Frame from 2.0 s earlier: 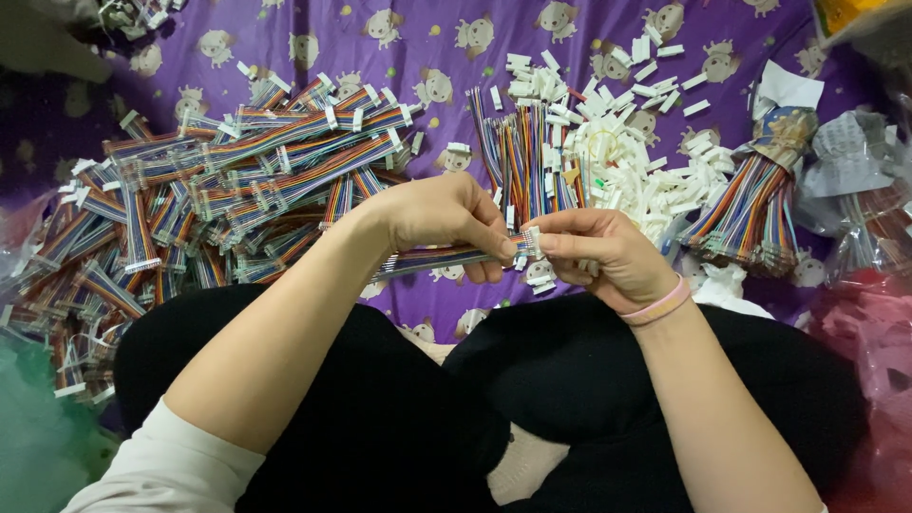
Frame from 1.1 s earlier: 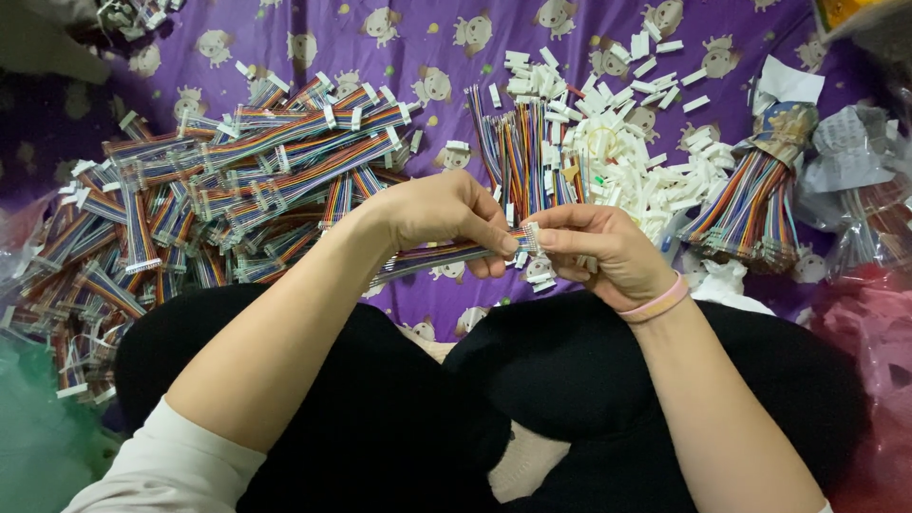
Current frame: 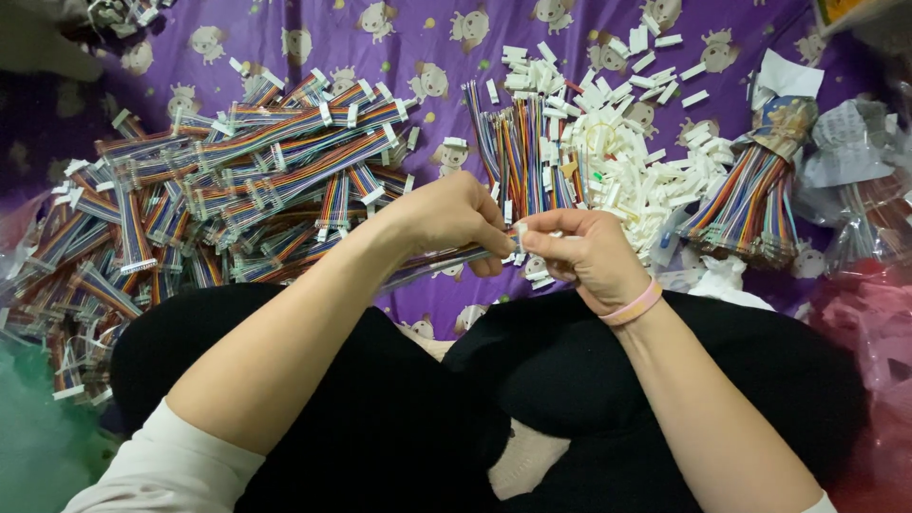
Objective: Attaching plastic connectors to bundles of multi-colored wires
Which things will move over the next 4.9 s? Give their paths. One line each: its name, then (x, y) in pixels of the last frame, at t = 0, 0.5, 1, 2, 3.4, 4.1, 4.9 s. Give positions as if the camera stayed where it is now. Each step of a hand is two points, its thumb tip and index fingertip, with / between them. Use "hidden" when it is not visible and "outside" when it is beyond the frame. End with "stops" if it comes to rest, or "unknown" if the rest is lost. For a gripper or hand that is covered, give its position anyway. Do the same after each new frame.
rainbow ribbon cable: (445, 261) (441, 253) (462, 223) (320, 178) stops
rainbow ribbon cable: hidden hidden hidden (531, 173) (531, 142) (494, 257) (497, 269)
white plastic connector: (522, 237) (521, 238) (537, 213) (386, 187) stops
left hand: (509, 248)/(506, 246) (506, 247)/(504, 263) (516, 226)/(503, 239) (518, 235)/(499, 227) (556, 182)/(539, 211) (554, 212)/(545, 220) (539, 218)/(537, 216)
right hand: (522, 240)/(521, 226) (519, 239)/(521, 224) (536, 212)/(539, 202) (542, 208)/(552, 216) (527, 227)/(544, 246) (547, 175)/(539, 183) (555, 181)/(538, 190)

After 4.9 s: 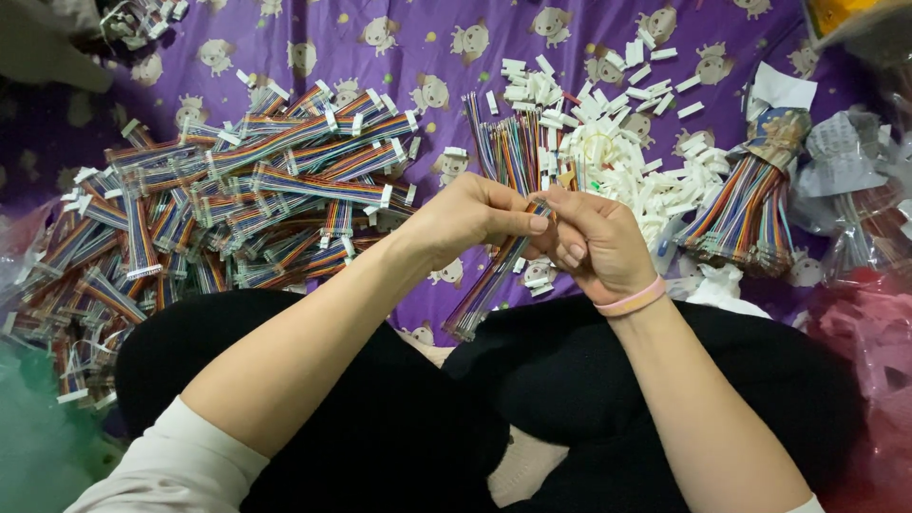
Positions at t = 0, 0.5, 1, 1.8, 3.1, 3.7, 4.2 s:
rainbow ribbon cable: (494, 275) (498, 274) (470, 247) (466, 254) (452, 256) (450, 256) (443, 263)
white plastic connector: hidden hidden (561, 225) (545, 229) (531, 240) (528, 247) (520, 245)
left hand: (536, 225)/(533, 223) (540, 223)/(540, 224) (533, 220)/(535, 223) (531, 245)/(533, 242) (510, 252)/(510, 253) (507, 260)/(504, 258) (501, 260)/(498, 258)
right hand: (550, 189)/(533, 198) (551, 188)/(547, 204) (566, 216)/(556, 205) (541, 237)/(533, 221) (539, 243)/(524, 228) (532, 247)/(520, 231) (524, 243)/(517, 232)

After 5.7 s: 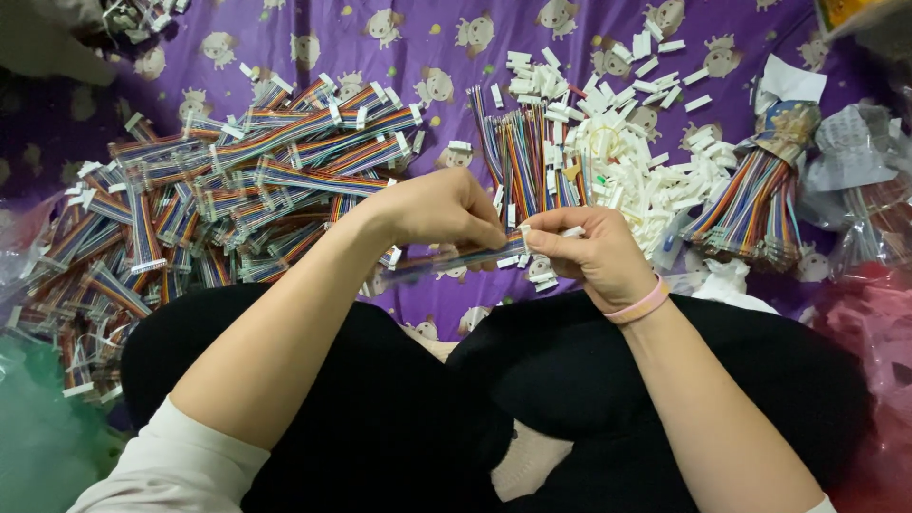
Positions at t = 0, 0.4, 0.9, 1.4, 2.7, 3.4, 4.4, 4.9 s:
rainbow ribbon cable: (447, 262) (443, 269) (450, 263) (456, 255) (489, 243) (497, 232) (496, 215) (505, 213)
white plastic connector: (526, 239) (521, 244) (528, 242) (528, 237) (530, 230) (532, 222) (535, 212) (535, 211)
left hand: (502, 241)/(504, 249) (496, 243)/(503, 251) (504, 242)/(504, 242) (509, 225)/(511, 234) (520, 219)/(514, 228) (509, 225)/(503, 236) (513, 223)/(501, 237) (525, 208)/(522, 226)
right hand: (522, 237)/(521, 228) (518, 244)/(516, 235) (525, 239)/(521, 234) (527, 232)/(524, 227) (529, 228)/(527, 225) (528, 225)/(528, 214) (534, 213)/(534, 205) (534, 208)/(532, 204)

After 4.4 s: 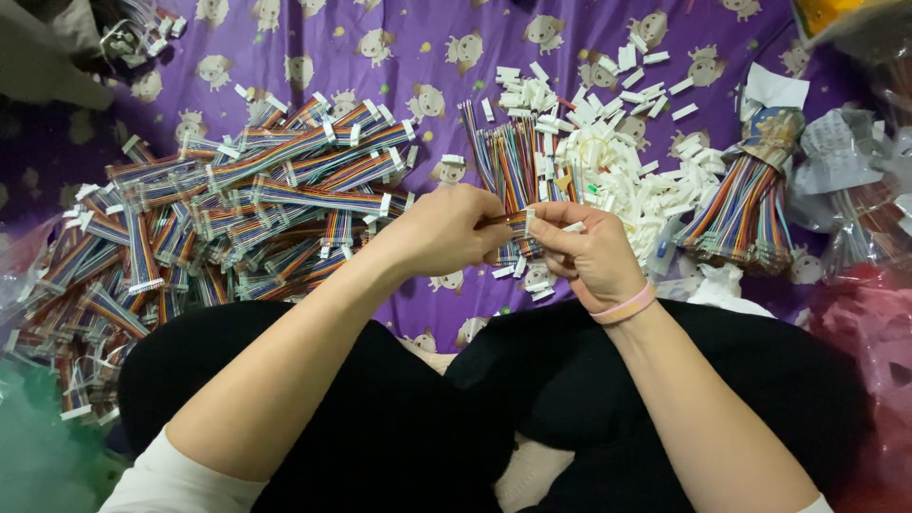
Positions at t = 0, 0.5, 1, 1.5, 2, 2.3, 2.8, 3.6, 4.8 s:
rainbow ribbon cable: (492, 228) (501, 226) (494, 231) (463, 211) (339, 202) stops
rainbow ribbon cable: hidden hidden hidden hidden hidden hidden (553, 192) (553, 151) (504, 274)
white plastic connector: (530, 224) (530, 222) (531, 226) (544, 216) hidden hidden hidden (403, 206) (403, 206)
left hand: (508, 235)/(497, 249) (520, 220)/(517, 238) (505, 217)/(505, 226) (518, 229)/(502, 224) (389, 211)/(396, 204) (419, 211)/(414, 187) (497, 250)/(490, 241) (544, 221)/(558, 225) (539, 228)/(533, 240)
right hand: (529, 225)/(529, 216) (529, 220)/(527, 216) (533, 226)/(529, 218) (546, 214)/(541, 211) (565, 194)/(569, 215) (553, 229)/(578, 223) (550, 227)/(562, 228) (538, 233)/(540, 241) (538, 197)/(533, 205)

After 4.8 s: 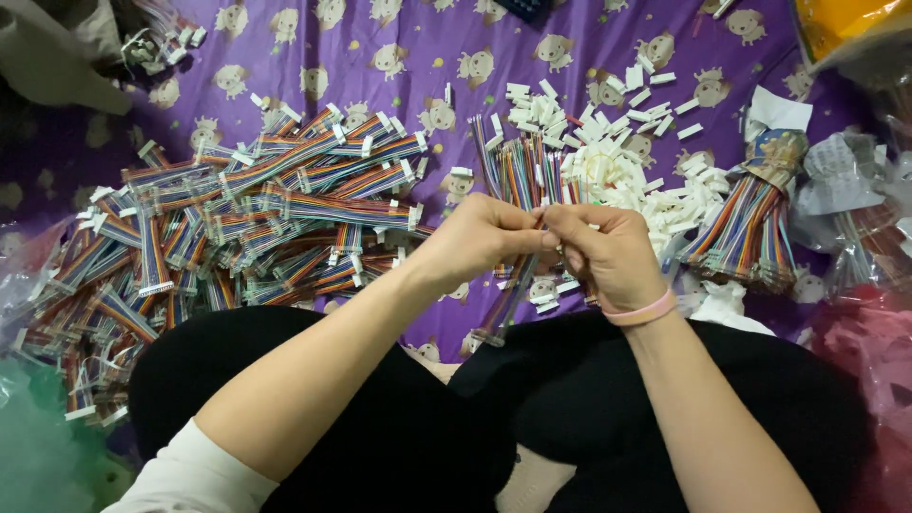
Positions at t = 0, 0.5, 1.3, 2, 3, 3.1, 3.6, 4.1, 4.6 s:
rainbow ribbon cable: (512, 285) (514, 286) (505, 269) (487, 252) (475, 275) (469, 278) (462, 280) (460, 276) (458, 274)
white plastic connector: hidden hidden hidden (575, 222) (554, 253) (549, 252) (549, 255) stops
left hand: (549, 241)/(542, 253) (555, 249)/(551, 249) (563, 231)/(562, 234) (555, 216)/(552, 222) (539, 261)/(543, 262) (533, 263)/(533, 267) (526, 264)/(527, 273) (523, 266)/(523, 274) (524, 272)/(518, 274)
right hand: (548, 211)/(542, 219) (564, 203)/(567, 247) (572, 198)/(572, 246) (573, 225)/(557, 212) (544, 261)/(530, 241) (554, 250)/(540, 235) (557, 256)/(541, 239) stops

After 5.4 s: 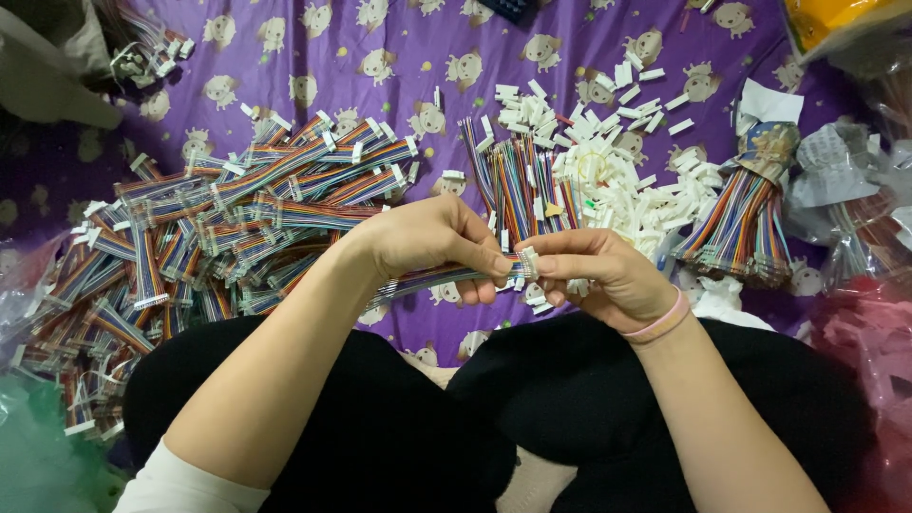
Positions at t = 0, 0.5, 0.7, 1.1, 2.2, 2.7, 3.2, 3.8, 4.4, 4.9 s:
rainbow ribbon cable: (447, 276) (442, 282) (442, 284) (441, 282) (453, 271) (453, 268) (466, 245) (335, 226) (311, 234) (311, 234)
rainbow ribbon cable: hidden hidden hidden hidden hidden hidden hidden hidden (571, 228) (556, 170)
white plastic connector: (530, 262) (525, 261) (524, 263) (521, 262) (526, 256) (524, 261) (532, 248) hidden hidden (370, 254)
left hand: (508, 276)/(505, 282) (508, 279)/(503, 282) (505, 279)/(498, 280) (505, 274)/(502, 279) (499, 260)/(502, 278) (514, 262)/(512, 281) (518, 258)/(501, 267) (415, 230)/(398, 214) (471, 274)/(471, 257) (562, 237)/(565, 251)
right hand: (539, 269)/(522, 244) (532, 267)/(518, 247) (530, 267)/(519, 249) (524, 265)/(517, 250) (525, 261)/(523, 251) (521, 266)/(523, 255) (531, 248)/(534, 236) (548, 230)/(564, 240) (555, 268)/(581, 260) (574, 239)/(565, 237)

